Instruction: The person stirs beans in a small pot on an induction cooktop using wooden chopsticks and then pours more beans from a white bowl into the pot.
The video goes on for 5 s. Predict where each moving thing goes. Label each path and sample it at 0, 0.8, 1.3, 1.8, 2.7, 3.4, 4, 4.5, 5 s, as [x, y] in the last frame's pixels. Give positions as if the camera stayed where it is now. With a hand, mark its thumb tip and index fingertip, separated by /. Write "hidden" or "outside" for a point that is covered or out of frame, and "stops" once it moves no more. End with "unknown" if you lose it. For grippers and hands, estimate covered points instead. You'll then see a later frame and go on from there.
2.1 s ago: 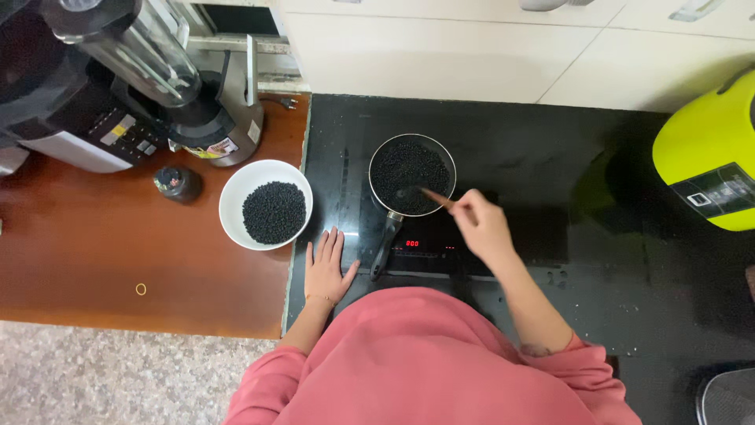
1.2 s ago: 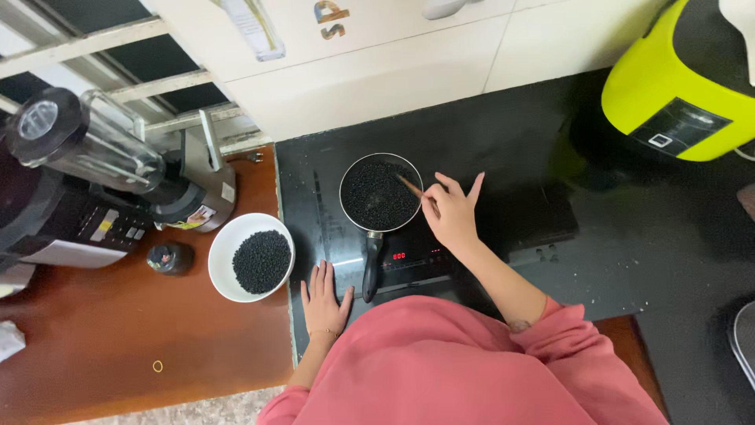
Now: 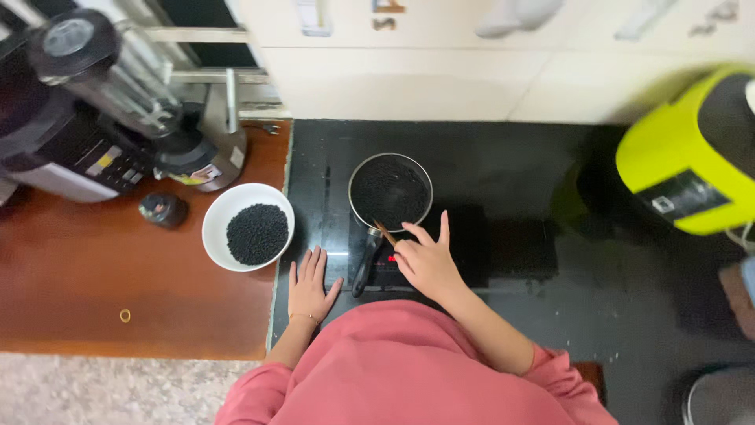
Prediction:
pair of wooden chopsticks: [388, 236] [386, 201] [380, 213] [392, 228] [415, 203] [407, 230] [399, 236] [412, 228] [412, 224]
right hand: [396, 258]/[399, 257] [397, 219]/[397, 214] [396, 228]/[395, 227] [407, 240]/[409, 238] [422, 229]/[423, 225] [416, 251]/[419, 250] [410, 257]/[412, 257] [419, 253]/[422, 254] [419, 251]/[420, 250]

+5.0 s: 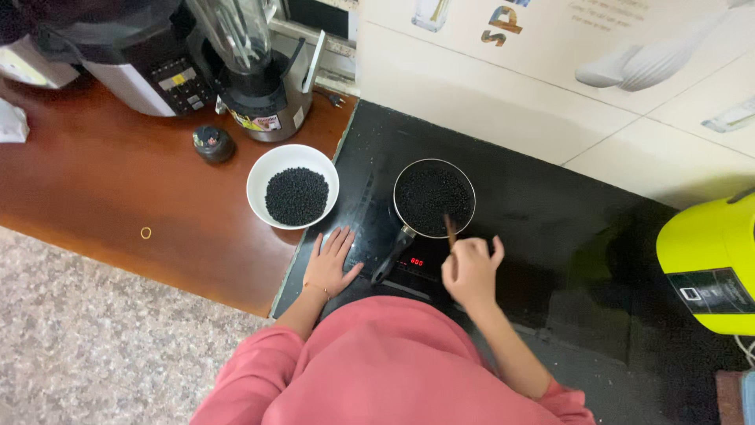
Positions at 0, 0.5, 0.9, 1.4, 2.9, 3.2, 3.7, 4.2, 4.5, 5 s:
pair of wooden chopsticks: [451, 233] [456, 229] [440, 209] [448, 217] [441, 207] [421, 238] [445, 238] [453, 224] [414, 210] [414, 225]
right hand: [449, 261]/[451, 259] [454, 257]/[456, 256] [440, 235]/[443, 231] [445, 245]/[448, 243] [437, 231]/[440, 228] [423, 261]/[426, 262] [440, 266]/[442, 265] [450, 255]/[452, 254] [420, 242]/[422, 241] [428, 249]/[429, 249]

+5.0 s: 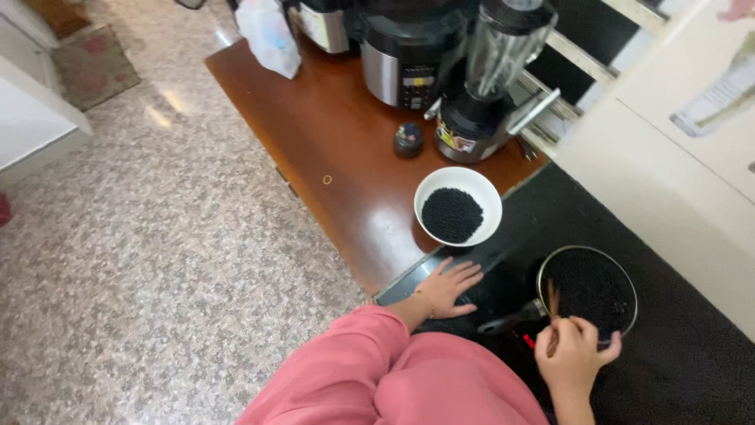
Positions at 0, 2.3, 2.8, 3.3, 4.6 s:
pair of wooden chopsticks: [553, 306] [570, 298] [554, 306] [550, 322] [628, 342]
right hand: [556, 338]/[557, 338] [560, 316]/[564, 315] [545, 331]/[549, 335] [547, 346]/[547, 353] [636, 366]/[632, 368]

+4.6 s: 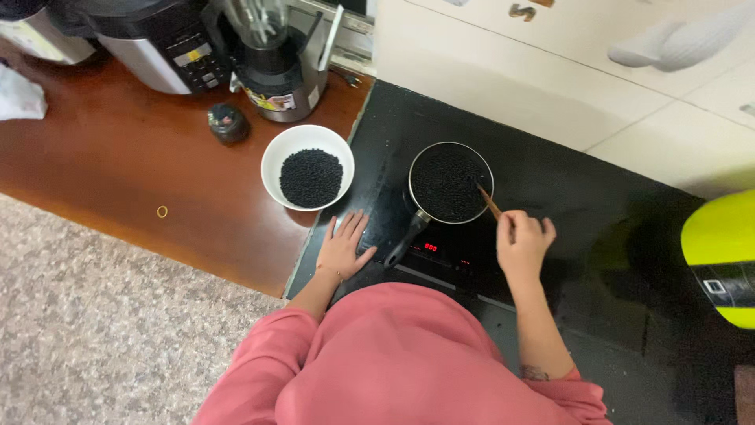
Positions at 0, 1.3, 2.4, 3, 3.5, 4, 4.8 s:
pair of wooden chopsticks: [492, 205] [451, 220] [471, 214] [490, 190] [456, 203] [450, 201] [469, 211]
right hand: [505, 221]/[503, 223] [458, 243]/[456, 239] [476, 233]/[477, 234] [490, 209]/[492, 205] [458, 223]/[459, 219] [454, 218]/[455, 215] [473, 231]/[475, 228]

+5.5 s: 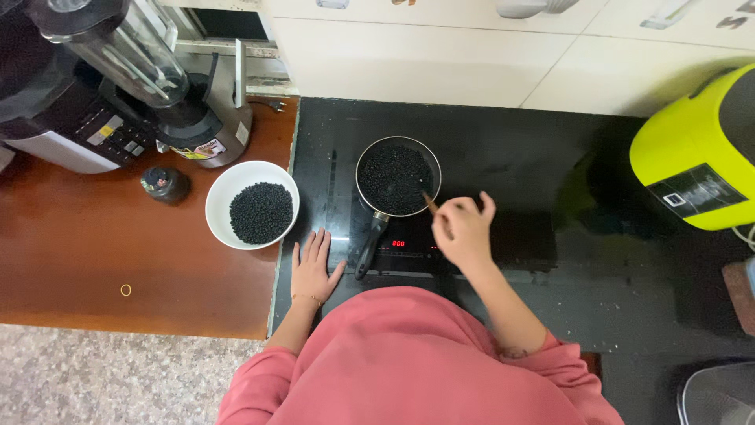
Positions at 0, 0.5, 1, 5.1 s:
pair of wooden chopsticks: [433, 208] [417, 182] [408, 182] [475, 187]
small black pan of beans: [398, 177] [398, 177] [398, 177] [230, 280]
left hand: [348, 266]/[332, 235] [348, 266]/[331, 235] [342, 254]/[329, 234] [310, 333]/[295, 348]
right hand: [438, 221]/[437, 224] [418, 196]/[418, 196] [406, 192]/[406, 189] [519, 205]/[513, 206]

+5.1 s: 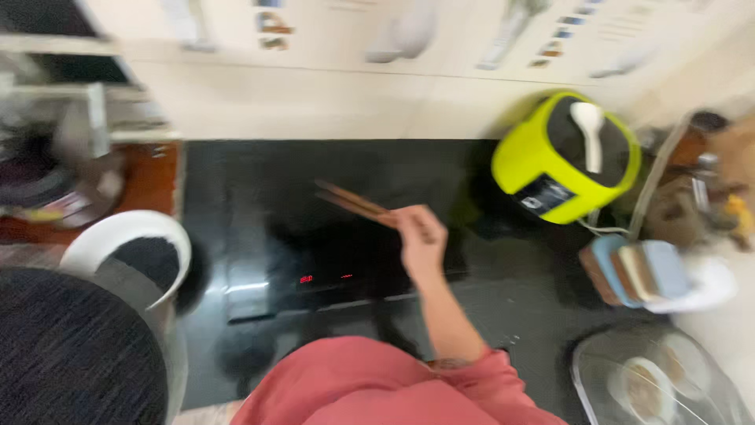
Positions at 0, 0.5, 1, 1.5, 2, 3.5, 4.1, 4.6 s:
pair of wooden chopsticks: [363, 207] [429, 230] [346, 223] [296, 255] [316, 228] [316, 234] [334, 219] [287, 223]
small black pan of beans: [77, 348] [269, 221] [298, 215] [297, 214] [295, 212] [295, 205] stops
left hand: [202, 391]/[183, 413] [268, 308]/[257, 328] [298, 284]/[288, 300] [291, 298]/[282, 302] [278, 307]/[269, 301] [241, 343]/[246, 298] stops
right hand: [404, 218]/[399, 220] [464, 240]/[457, 246] [353, 234]/[355, 233] [299, 270]/[299, 265] [318, 245]/[321, 243] [314, 247]/[317, 247] [331, 235]/[332, 231] [286, 241]/[287, 237]

